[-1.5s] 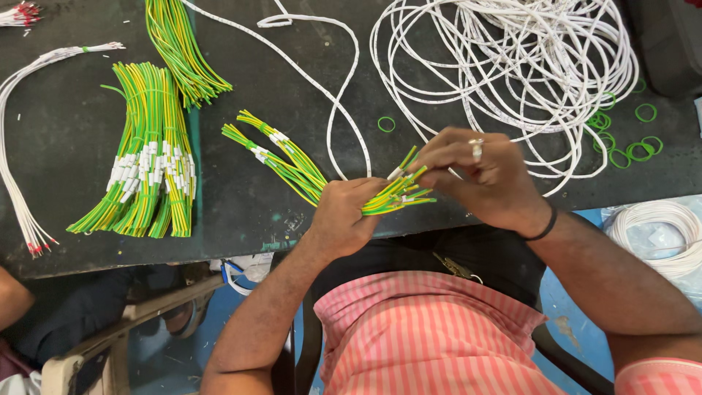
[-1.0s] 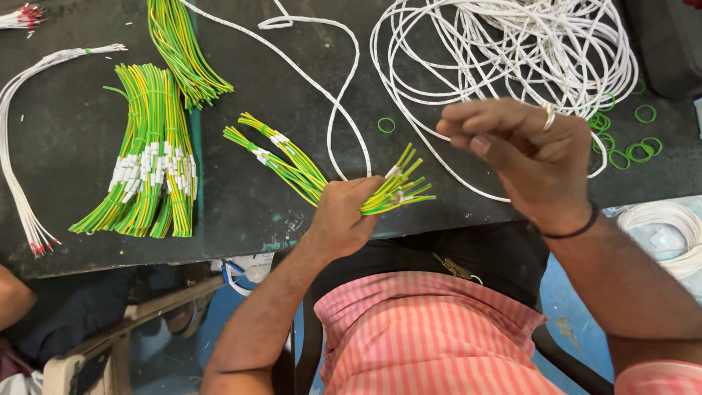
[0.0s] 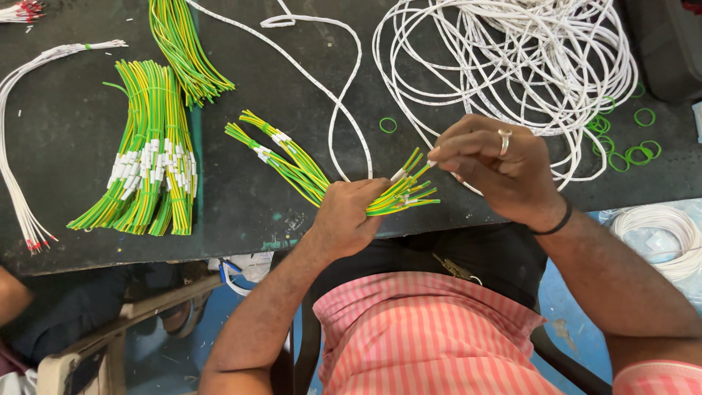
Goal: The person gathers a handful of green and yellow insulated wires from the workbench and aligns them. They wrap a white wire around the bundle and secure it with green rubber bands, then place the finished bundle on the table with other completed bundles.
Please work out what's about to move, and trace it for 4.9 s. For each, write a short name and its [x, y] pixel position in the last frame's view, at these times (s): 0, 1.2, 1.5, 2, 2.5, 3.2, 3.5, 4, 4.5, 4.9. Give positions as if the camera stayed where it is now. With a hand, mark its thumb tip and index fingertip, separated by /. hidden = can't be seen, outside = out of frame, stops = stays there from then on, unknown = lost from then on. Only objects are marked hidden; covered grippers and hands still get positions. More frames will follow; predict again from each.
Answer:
handful of green and yellow wires: [331, 194] [339, 193] [335, 187] [333, 179] [343, 187] [318, 175] [319, 182] [321, 187] [321, 188] [326, 192]
long white sleeve tubing: [296, 66] [296, 66] [296, 66] [296, 66] [296, 66] [281, 71] [296, 84] [299, 72] [297, 66] [282, 92]
left hand: [385, 211]/[394, 186] [394, 201]/[394, 188] [380, 183]/[383, 174] [386, 182]/[391, 167] [401, 194]/[404, 172] [358, 150]/[360, 157] [368, 163]/[377, 157] [373, 175]/[382, 174] [380, 188]/[382, 175] [382, 194]/[388, 176]
right hand: [447, 162]/[436, 155] [407, 166]/[383, 170] [428, 139]/[398, 158] [412, 98]/[388, 132] [373, 146]/[351, 166] [391, 188]/[384, 183] [414, 201]/[414, 194] [442, 171]/[439, 167] [439, 166]/[439, 155] [435, 163]/[436, 157]

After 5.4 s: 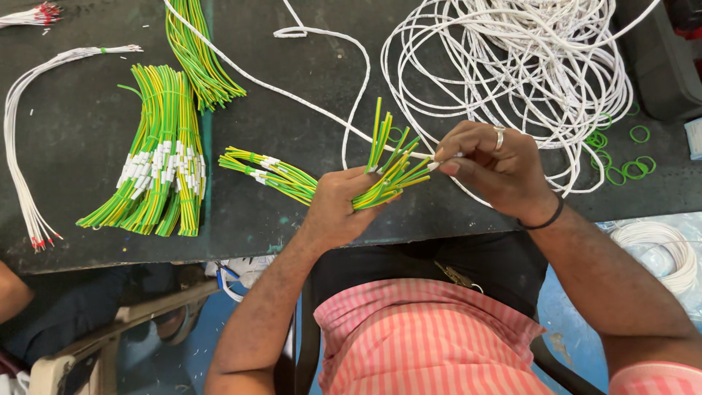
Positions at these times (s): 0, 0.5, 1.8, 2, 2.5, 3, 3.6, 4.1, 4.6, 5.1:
handful of green and yellow wires: [332, 196] [333, 195] [337, 203] [338, 203] [338, 202] [329, 201] [332, 202] [332, 202] [341, 204] [347, 208]
long white sleeve tubing: [296, 98] [301, 74] [302, 75] [303, 76] [289, 87] [297, 79] [303, 83] [289, 96] [276, 103] [279, 112]
left hand: [390, 201]/[394, 181] [392, 199]/[397, 175] [396, 210]/[400, 191] [397, 212]/[400, 192] [398, 212]/[402, 189] [389, 196]/[394, 180] [385, 201]/[395, 180] [386, 201]/[393, 178] [403, 196]/[402, 184] [413, 207]/[411, 190]
right hand: [447, 168]/[444, 160] [445, 179]/[439, 169] [445, 173]/[441, 163] [443, 171]/[437, 161] [434, 183]/[426, 175] [438, 182]/[440, 171] [444, 179]/[437, 170] [428, 187]/[423, 169] [443, 179]/[433, 172] [439, 190]/[427, 170]

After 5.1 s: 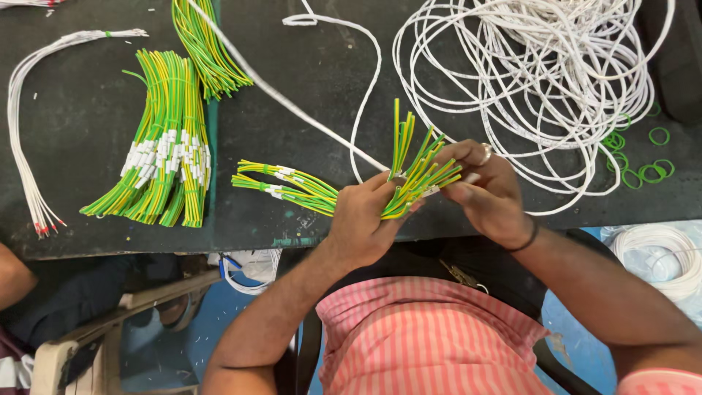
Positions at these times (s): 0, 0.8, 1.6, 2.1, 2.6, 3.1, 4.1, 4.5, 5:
handful of green and yellow wires: [353, 204] [350, 199] [340, 196] [342, 199] stops
long white sleeve tubing: [287, 104] [290, 88] [302, 73] [304, 75] [317, 71] [300, 92] [312, 82] [319, 74] [313, 84]
left hand: [421, 205]/[419, 188] [407, 202]/[407, 188] [395, 176]/[401, 172] [400, 190]/[412, 185] [410, 205]/[419, 198] [403, 199]/[415, 180] [405, 202]/[415, 188] [408, 201]/[413, 190] [406, 208]/[415, 198]
right hand: [448, 189]/[436, 168] [436, 163]/[431, 155] [467, 173]/[456, 162] [445, 167]/[448, 155] [451, 167]/[445, 157] [440, 180]/[426, 172] [459, 168]/[461, 161] [464, 167]/[468, 159] [442, 193]/[463, 151]

